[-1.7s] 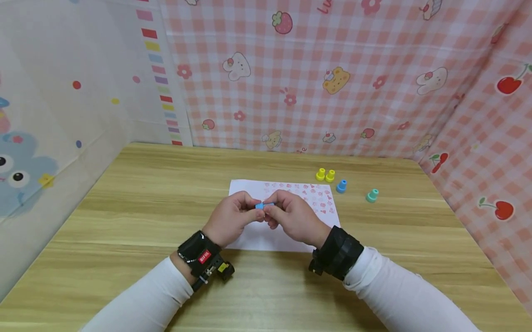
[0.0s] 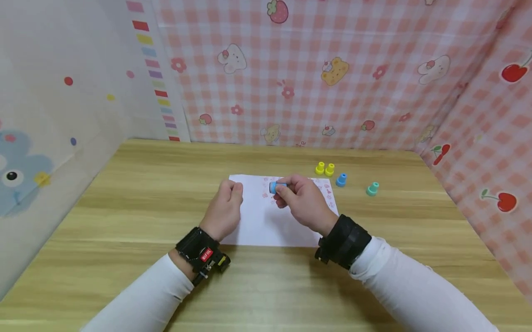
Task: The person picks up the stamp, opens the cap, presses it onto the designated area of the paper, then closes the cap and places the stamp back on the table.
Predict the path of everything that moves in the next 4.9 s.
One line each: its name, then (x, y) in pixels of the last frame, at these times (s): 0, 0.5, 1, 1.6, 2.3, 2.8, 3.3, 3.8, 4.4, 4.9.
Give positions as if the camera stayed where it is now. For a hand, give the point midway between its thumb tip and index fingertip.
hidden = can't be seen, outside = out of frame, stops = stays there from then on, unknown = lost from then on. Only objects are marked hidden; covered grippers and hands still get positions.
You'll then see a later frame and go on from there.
small blue stamp: (276, 187) (277, 189) (270, 191) (266, 196) (264, 198) (264, 198) (266, 187) (261, 196) (261, 200) (259, 201)
blue stamp cap: hidden hidden (239, 193) (239, 194) (240, 194) (241, 194) (243, 193) (250, 197) (252, 200) (253, 200)
left hand: (239, 187) (244, 186) (244, 189) (243, 193) (243, 193) (244, 193) (247, 193) (254, 196) stops
right hand: (273, 188) (275, 189) (264, 191) (262, 193) unknown

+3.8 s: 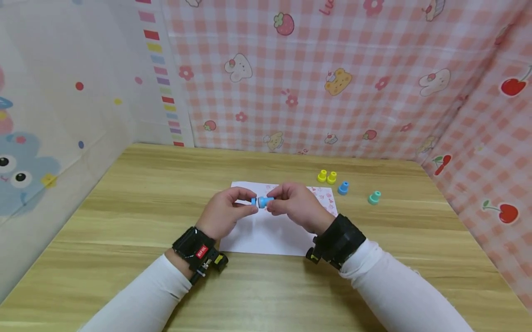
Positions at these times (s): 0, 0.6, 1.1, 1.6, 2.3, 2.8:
small blue stamp: (264, 201) (264, 205) (263, 206) (264, 203) (345, 187) (355, 200)
blue stamp cap: (254, 202) (255, 205) (257, 206) (258, 202) (341, 190) (352, 204)
left hand: (257, 201) (259, 205) (259, 204) (261, 201) (245, 191) (234, 188)
right hand: (265, 200) (262, 204) (261, 205) (265, 201) (340, 184) (350, 195)

